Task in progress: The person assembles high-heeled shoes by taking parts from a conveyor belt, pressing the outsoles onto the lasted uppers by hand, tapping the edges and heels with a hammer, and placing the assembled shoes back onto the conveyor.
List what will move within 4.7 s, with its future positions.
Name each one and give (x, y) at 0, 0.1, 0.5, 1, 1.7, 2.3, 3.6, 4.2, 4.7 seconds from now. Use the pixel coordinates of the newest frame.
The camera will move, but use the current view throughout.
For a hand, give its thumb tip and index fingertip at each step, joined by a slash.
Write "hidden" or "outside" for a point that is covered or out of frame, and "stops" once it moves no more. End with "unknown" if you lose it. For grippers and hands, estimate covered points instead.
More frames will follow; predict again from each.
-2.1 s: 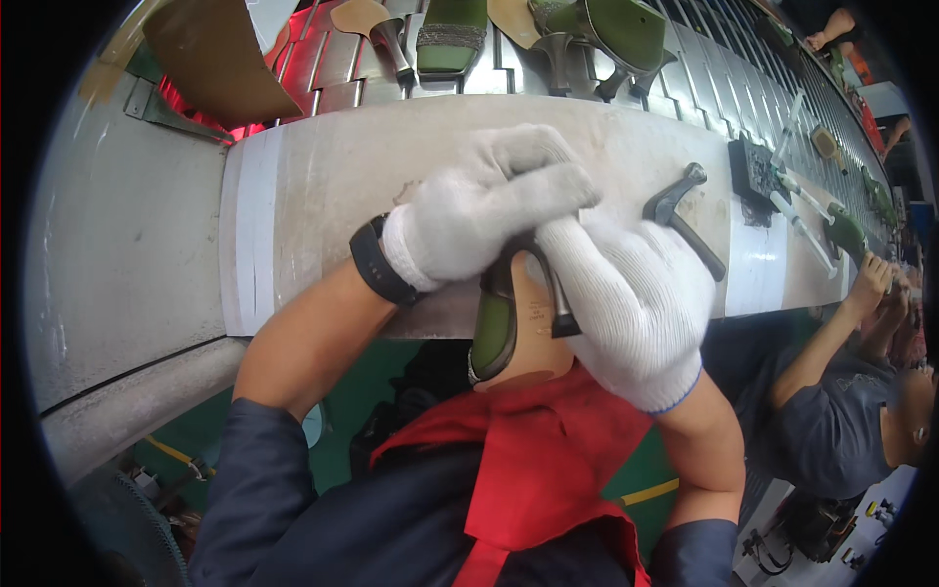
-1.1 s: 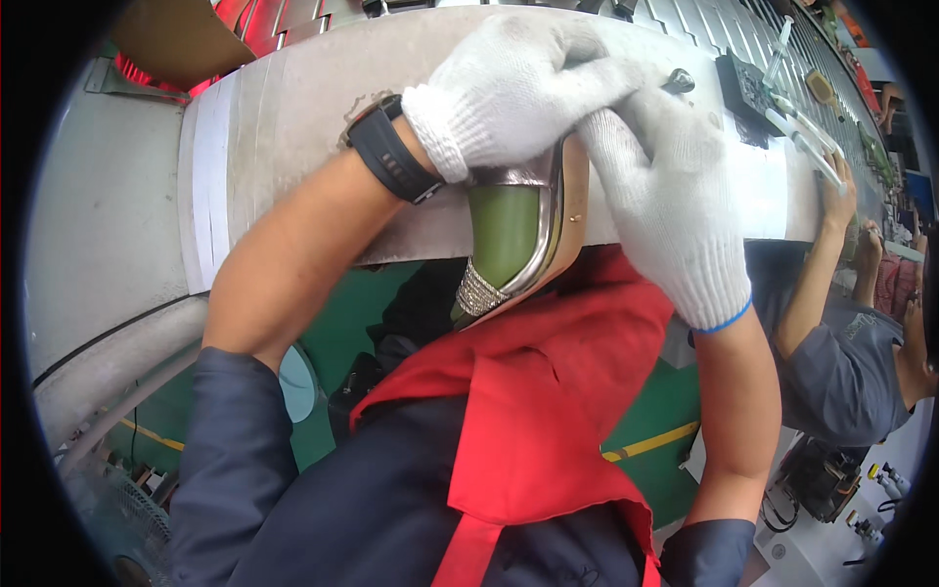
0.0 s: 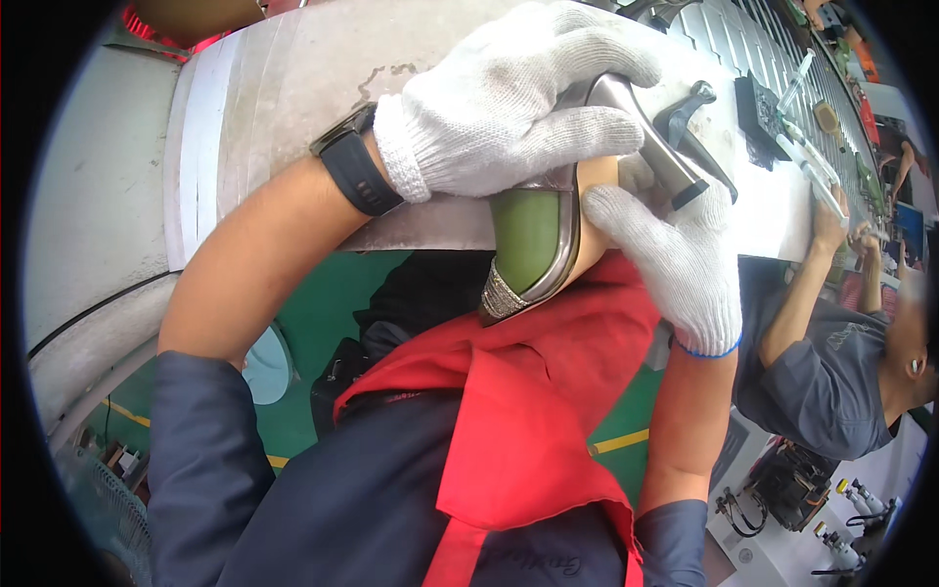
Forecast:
silver high-heeled shoe on green last: (550, 205) (550, 203) (548, 188) (480, 179) (462, 184) (501, 170) (539, 166) (551, 152) (563, 155)
dark cobbler's hammer: (687, 132) (687, 132) (687, 132) (687, 132) (687, 132) (687, 132) (673, 137) (734, 215) (726, 207)
left hand: (619, 136)/(649, 72) (626, 140)/(660, 74) (615, 124)/(601, 53) (452, 246)/(436, 138) (462, 249)/(444, 154) (472, 238)/(489, 144) (543, 202)/(585, 65) (547, 208)/(598, 75) (574, 210)/(613, 77)
right hand: (593, 191)/(593, 139) (589, 187)/(594, 131) (558, 146)/(564, 108) (514, 204)/(508, 101) (486, 227)/(480, 127) (512, 213)/(529, 99) (681, 158)/(697, 138) (655, 218)/(682, 123) (660, 196)/(670, 112)

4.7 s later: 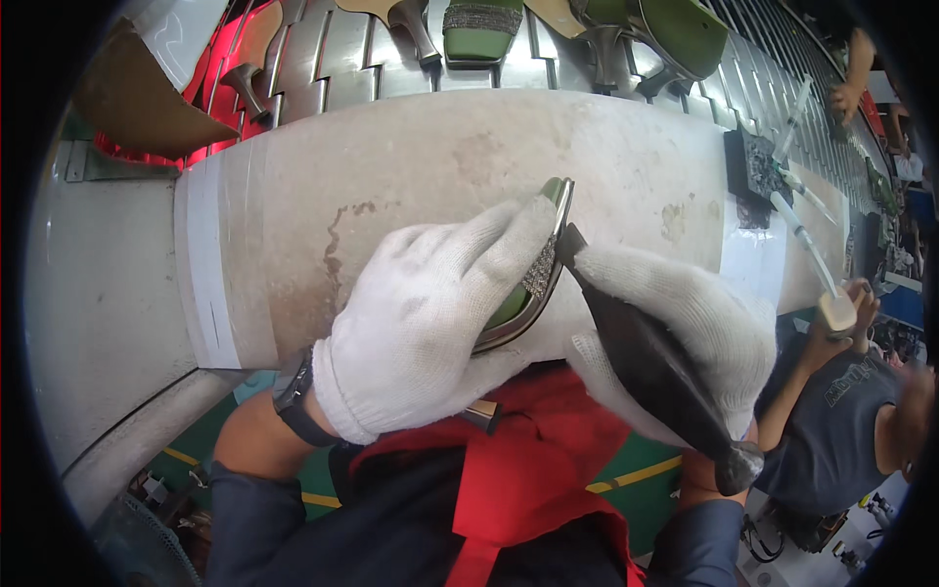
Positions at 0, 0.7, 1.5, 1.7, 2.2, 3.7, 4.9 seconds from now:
silver high-heeled shoe on green last: (499, 301) (497, 305) (485, 322) (482, 325) (496, 314) (489, 312) (477, 308)
dark cobbler's hammer: (653, 360) (615, 242) (615, 242) (626, 241) (647, 239) (698, 258) (688, 341)
left hand: (519, 341)/(544, 210) (500, 341)/(521, 208) (507, 339)/(537, 242) (524, 340)/(538, 222) (509, 336)/(556, 228) (516, 340)/(555, 228) (467, 337)/(527, 225)
right hand: (588, 344)/(596, 260) (582, 231)/(578, 199) (615, 232)/(643, 222) (582, 265)/(611, 254) (653, 260)/(667, 229) (635, 308)/(643, 239) (693, 372)/(657, 266)

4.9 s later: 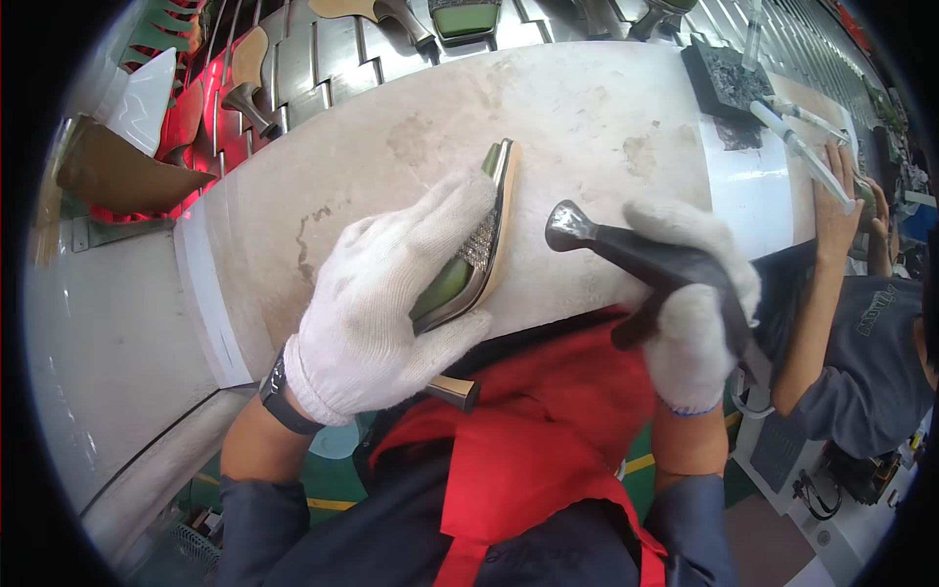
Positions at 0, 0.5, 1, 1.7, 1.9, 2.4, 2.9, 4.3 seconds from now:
dark cobbler's hammer: (675, 271) (650, 232) (626, 319) (637, 141) (641, 241) (642, 352) (559, 427) (532, 432)
left hand: (451, 312)/(476, 182) (472, 320)/(483, 191) (469, 315)/(484, 196) (476, 308)/(487, 175) (485, 302)/(492, 176) (494, 306)/(501, 173) (485, 304)/(499, 169) (444, 349)/(430, 222)
right hand: (678, 304)/(631, 197) (595, 234)/(564, 191) (572, 378)/(568, 269) (583, 114)/(564, 115) (554, 242)/(568, 177) (519, 397)/(572, 294) (478, 404)/(499, 349) (457, 437)/(447, 368)

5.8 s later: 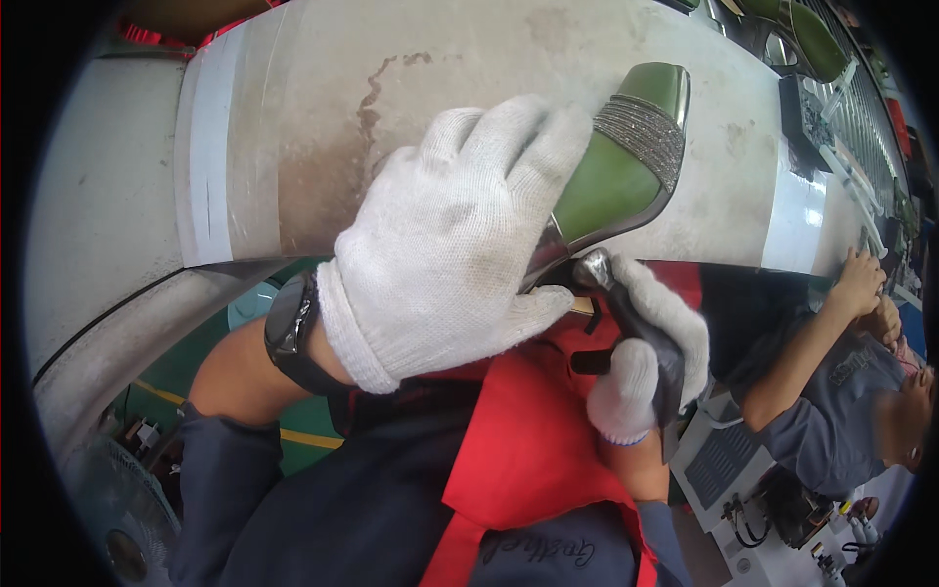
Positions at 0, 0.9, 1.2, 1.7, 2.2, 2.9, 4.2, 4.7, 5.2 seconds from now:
silver high-heeled shoe on green last: (572, 213) (589, 196) (587, 187) (652, 144) (623, 232) (490, 155) (482, 123) stops
dark cobbler's hammer: (648, 345) (752, 268) (769, 141) (789, 216) (885, 410) (633, 391) (712, 153) (686, 68) (678, 70)
left hand: (539, 277)/(577, 112) (603, 236)/(622, 72) (598, 224)/(625, 68) (779, 238)/(858, 92) (719, 316)/(853, 240) (552, 264)/(541, 202) (543, 267)/(560, 261) (548, 277)/(564, 280) (551, 272)/(573, 271)
right hand: (611, 346)/(642, 283) (755, 250)/(745, 211) (751, 93)/(716, 85) (801, 194)/(774, 161) unknown

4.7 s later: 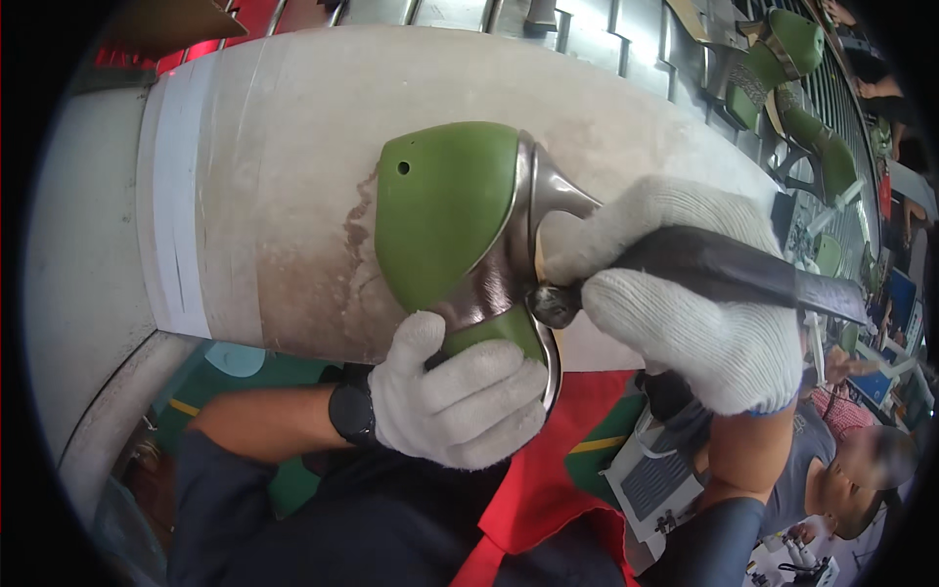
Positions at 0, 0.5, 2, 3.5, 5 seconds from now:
silver high-heeled shoe on green last: (477, 271) (478, 271) (482, 241) (743, 44) (743, 44)
dark cobbler's hammer: (697, 267) (689, 287) (662, 497) (687, 285) (687, 285)
left hand: (516, 386)/(530, 398) (519, 384)/(539, 396) (511, 355)/(535, 366) (655, 277)/(680, 228) (650, 235)/(681, 230)
right hand: (620, 305)/(597, 255) (637, 263)/(607, 222) (631, 502)/(645, 427) (815, 96)/(815, 107) (823, 50)/(819, 46)

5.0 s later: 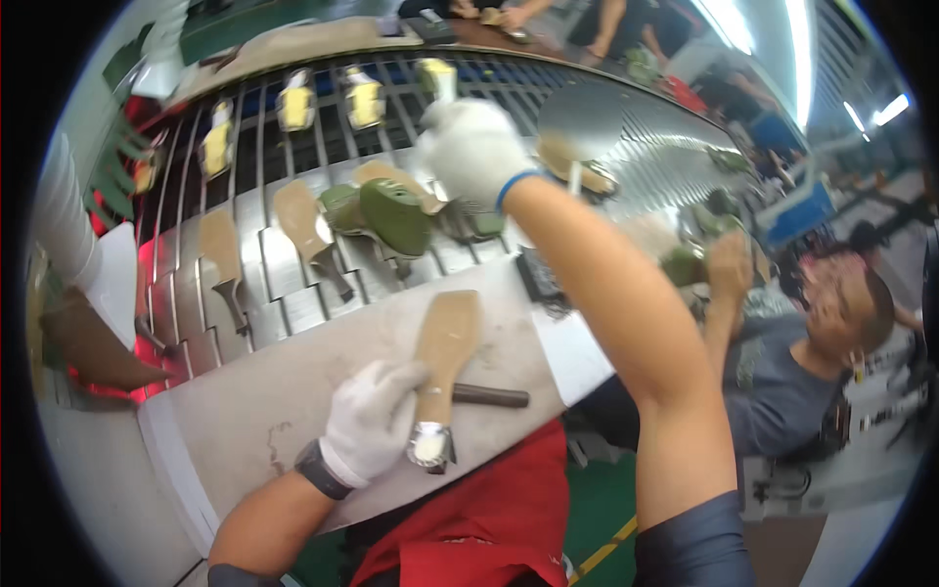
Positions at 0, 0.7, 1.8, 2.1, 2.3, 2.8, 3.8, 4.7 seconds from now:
tan outsole with heel: (443, 360) (438, 353) (368, 402) (350, 414) (353, 435) (350, 405) (412, 560) (357, 571)
lasted upper with yellow underside: (439, 79) (430, 82) (255, 407) (244, 410) (248, 414) (236, 419) (305, 528) (299, 549)
left hand: (405, 389)/(419, 370) (431, 425)/(417, 367) (232, 395)/(237, 338) (227, 409)/(216, 335) (227, 413)/(216, 340) (224, 426)/(214, 345) (292, 518)/(244, 461) outside/(313, 519)
right hand: (430, 134)/(436, 127) (431, 96)/(457, 84) (428, 367)/(417, 358) (381, 459)/(389, 442) (372, 454)/(377, 460) (360, 438)/(388, 457) (414, 581)/(388, 562) (371, 569)/(363, 571)

